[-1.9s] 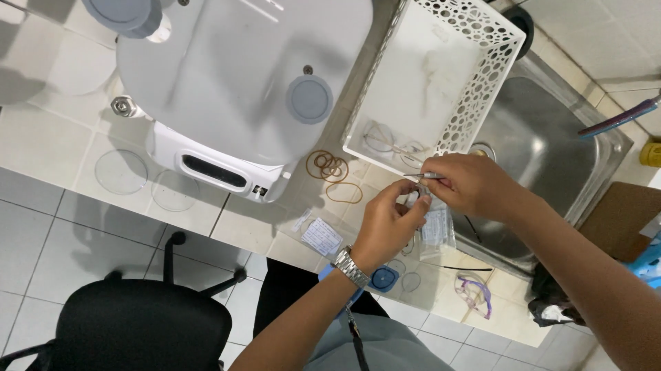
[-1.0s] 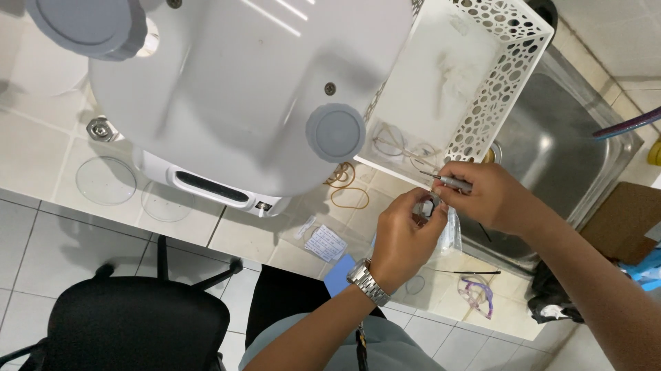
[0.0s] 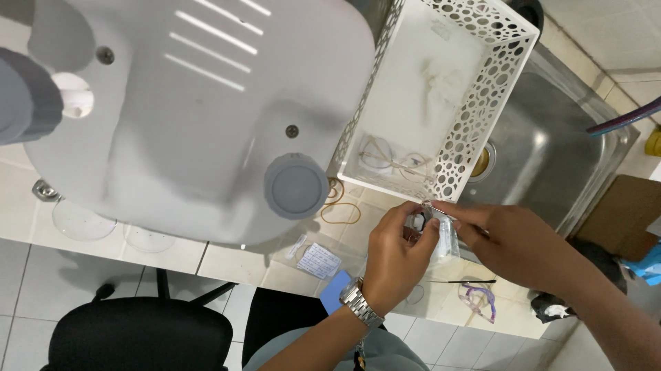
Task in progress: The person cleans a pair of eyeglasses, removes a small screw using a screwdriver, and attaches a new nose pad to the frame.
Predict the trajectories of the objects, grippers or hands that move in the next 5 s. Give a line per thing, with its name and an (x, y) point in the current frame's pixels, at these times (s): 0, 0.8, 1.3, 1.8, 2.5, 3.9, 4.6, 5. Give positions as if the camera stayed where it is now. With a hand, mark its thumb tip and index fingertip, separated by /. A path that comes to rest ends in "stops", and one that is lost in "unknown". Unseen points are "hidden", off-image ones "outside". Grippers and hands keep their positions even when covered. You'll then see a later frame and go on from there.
right hand: (462, 227)/(434, 202) (459, 231)/(445, 203) (449, 228)/(449, 214) (443, 218)/(446, 214) (448, 229)/(448, 214) (453, 219)/(471, 241) (450, 225)/(445, 213) (447, 225)/(448, 213)

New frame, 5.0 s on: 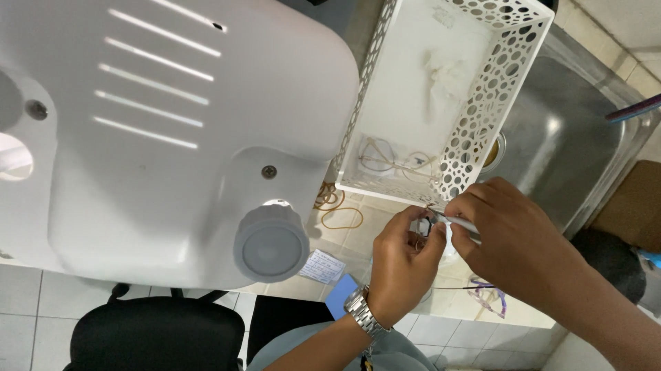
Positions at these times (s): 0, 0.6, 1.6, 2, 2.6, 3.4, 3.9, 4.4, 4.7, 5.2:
small silver screwdriver: (458, 223) (441, 215) (460, 221) (439, 211) (448, 217) (459, 221) (440, 213) (441, 213) (458, 220) (458, 219)
right hand: (453, 230)/(454, 216) (456, 219)/(477, 244) (461, 230)/(461, 214) (449, 219)/(465, 225) (455, 225)/(463, 230) (447, 237)/(454, 208) (453, 220)/(476, 237) (451, 227)/(459, 228) (455, 232)/(455, 216) (451, 221)/(464, 228)

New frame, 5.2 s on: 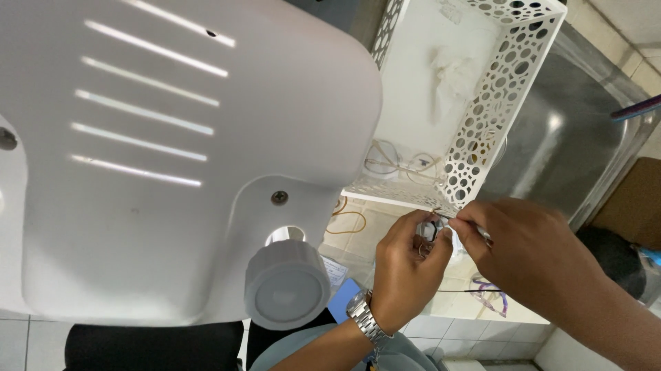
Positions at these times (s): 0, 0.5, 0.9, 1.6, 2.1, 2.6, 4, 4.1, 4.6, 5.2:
thin metal-framed eyeglasses: (426, 235) (425, 234) (425, 234) (425, 233) (426, 233) (425, 234) outside outside (403, 315) (356, 289)
small silver screwdriver: (465, 225) (466, 228) (444, 219) (478, 229) (459, 224) (460, 223) outside outside (534, 351) (411, 280)
left hand: (445, 233)/(437, 217) (444, 232)/(436, 217) (444, 233)/(436, 219) (445, 231)/(436, 217) (445, 232)/(437, 221) (445, 233)/(437, 218) outside outside (425, 358)/(432, 354) (367, 334)/(384, 316)
right hand: (459, 227)/(471, 233) (461, 230)/(466, 227) (468, 238)/(480, 249) (465, 230)/(467, 228) (463, 230)/(464, 226) (458, 230)/(463, 225) outside outside (469, 326)/(435, 318) (394, 281)/(394, 265)

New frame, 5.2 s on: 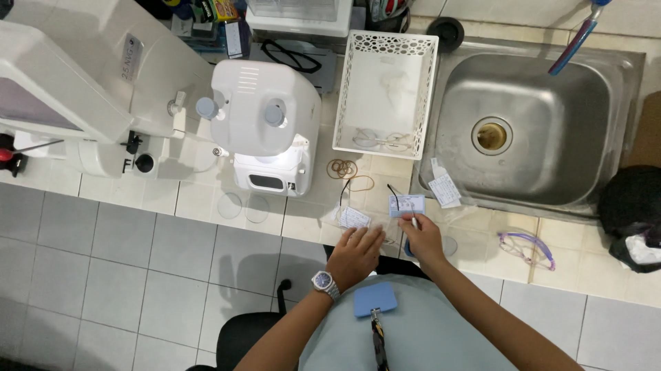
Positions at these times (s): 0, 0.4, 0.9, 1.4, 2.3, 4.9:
thin metal-framed eyeglasses: (370, 225) (367, 233) (349, 232) stops
small silver screwdriver: (415, 223) (403, 236) (384, 234) (384, 235) (400, 273) hidden
left hand: (378, 250)/(385, 234) (341, 230)/(341, 222) (321, 225)/(324, 218) (321, 223)/(323, 221) (290, 235)/(298, 233) outside
right hand: (399, 221)/(403, 216) (390, 235)/(390, 239) (374, 232)/(371, 235) (374, 232)/(374, 232) (406, 256)/(402, 252) unknown

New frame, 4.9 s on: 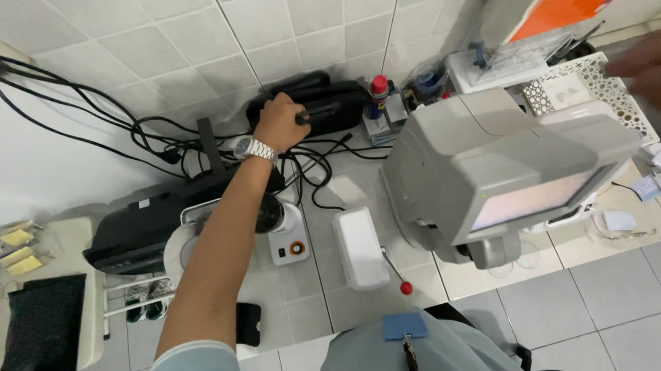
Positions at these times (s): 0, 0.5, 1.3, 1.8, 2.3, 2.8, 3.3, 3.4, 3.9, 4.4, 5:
black zippered tool case: (315, 106) (317, 117) (313, 139) (318, 144) (323, 141) (316, 123) (315, 118) (317, 120) (308, 110) (306, 96) (306, 96)
silver pliers: hidden hidden hidden hidden hidden (279, 88) (241, 100) (247, 101) (238, 60) (537, 191) outside
left hand: (308, 124)/(305, 115) (313, 126)/(318, 114) (315, 169)/(319, 139) (302, 148)/(309, 159) (292, 147)/(295, 142) (275, 102)/(279, 104) (236, 95)/(243, 97) (246, 96)/(252, 97) (234, 44)/(244, 47) (573, 143)/(578, 158) outside

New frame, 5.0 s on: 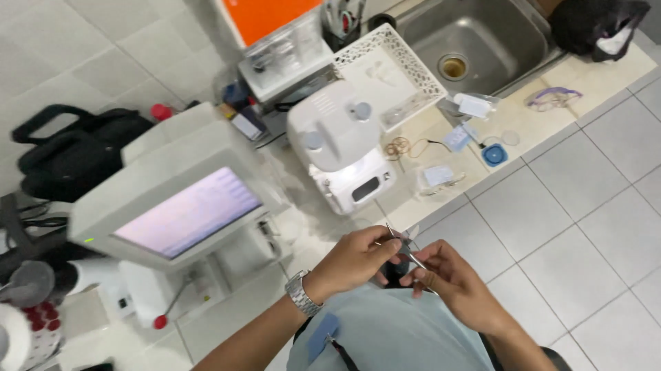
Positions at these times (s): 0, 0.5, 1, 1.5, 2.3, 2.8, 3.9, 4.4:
thin metal-framed eyeglasses: (438, 183) (438, 183) (445, 180) (457, 181) (473, 167) stops
silver pliers: (406, 254) (498, 204) (489, 158) (478, 165) (478, 159) (475, 156) (498, 150) (487, 159)
left hand: (401, 248)/(406, 247) (496, 226)/(486, 238) (415, 185)/(404, 189) (424, 195)/(423, 199) (383, 151)/(387, 153) (399, 159)/(397, 156) (425, 202)/(427, 195) (435, 201)/(432, 192)
right hand: (419, 272)/(418, 266) (496, 220)/(496, 223) (475, 169)/(479, 164) (469, 168)/(469, 171) (475, 168)/(474, 170) (471, 165)/(471, 168) (493, 154)/(487, 155) (481, 165)/(478, 166)

